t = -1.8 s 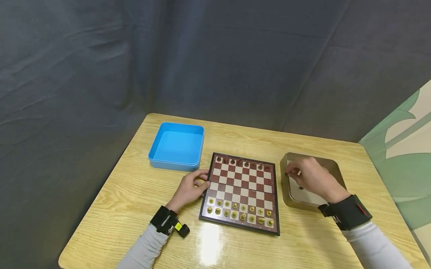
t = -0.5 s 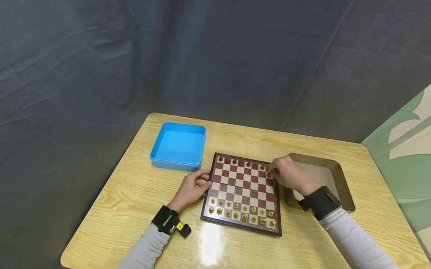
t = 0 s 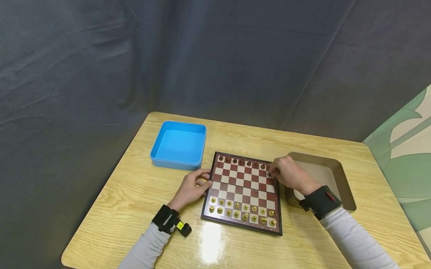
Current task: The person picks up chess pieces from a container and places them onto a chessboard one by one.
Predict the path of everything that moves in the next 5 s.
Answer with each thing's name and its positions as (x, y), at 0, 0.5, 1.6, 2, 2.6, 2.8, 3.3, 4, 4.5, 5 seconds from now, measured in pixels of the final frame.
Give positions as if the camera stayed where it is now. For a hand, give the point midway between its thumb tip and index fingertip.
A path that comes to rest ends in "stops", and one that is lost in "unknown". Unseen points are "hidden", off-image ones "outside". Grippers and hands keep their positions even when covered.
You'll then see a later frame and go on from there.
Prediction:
dark brown chess pawn: hidden hidden hidden hidden (314, 187) (314, 187) (313, 186) (314, 183) (309, 180) (303, 175)
right hand: (275, 173) (274, 173) (295, 170) (306, 174) (319, 182) (319, 185) (320, 188) (319, 185) (315, 181) (310, 176)

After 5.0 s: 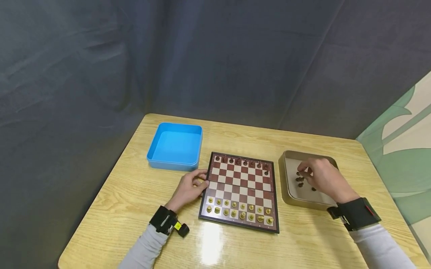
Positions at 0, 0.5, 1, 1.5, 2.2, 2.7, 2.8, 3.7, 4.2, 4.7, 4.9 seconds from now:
dark brown chess pawn: (298, 173) (289, 172) (288, 171) (280, 170) (269, 169) (263, 170) (263, 170) (258, 171) stops
right hand: (305, 174) (296, 172) (294, 171) (286, 171) (273, 169) (268, 170) (268, 170) (264, 170) stops

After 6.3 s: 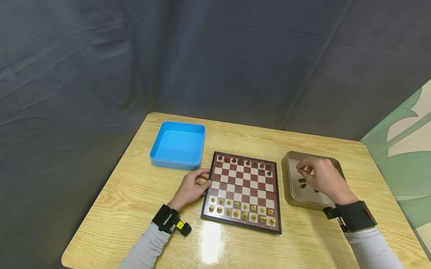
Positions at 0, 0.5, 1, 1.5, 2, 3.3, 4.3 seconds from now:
dark brown chess pawn: (304, 186) (304, 186) (304, 186) (304, 185) (303, 185) (299, 177) (289, 170)
right hand: (303, 171) (309, 178) (310, 184) (310, 187) (310, 186) (306, 176) (295, 171)

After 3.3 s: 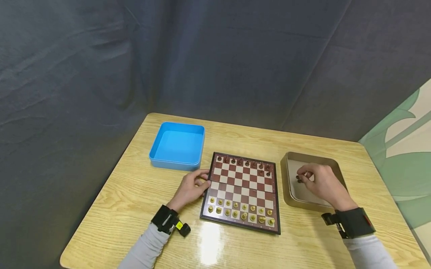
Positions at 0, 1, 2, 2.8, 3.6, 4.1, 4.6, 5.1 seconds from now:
dark brown chess pawn: (298, 177) (288, 171) (268, 166) (256, 167) (253, 171) stops
right hand: (305, 176) (294, 172) (274, 168) (262, 168) (260, 170) (260, 170) (261, 169) (279, 163)

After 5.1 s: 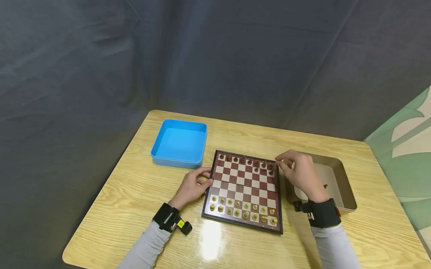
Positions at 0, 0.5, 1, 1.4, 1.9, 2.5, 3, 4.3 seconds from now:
dark brown chess pawn: (305, 180) (305, 180) (305, 180) (305, 180) (304, 179) (301, 180) (300, 180) (279, 165)
right hand: (282, 162) (298, 163) (308, 168) (311, 175) (310, 177) (306, 180) (307, 180) (283, 166)

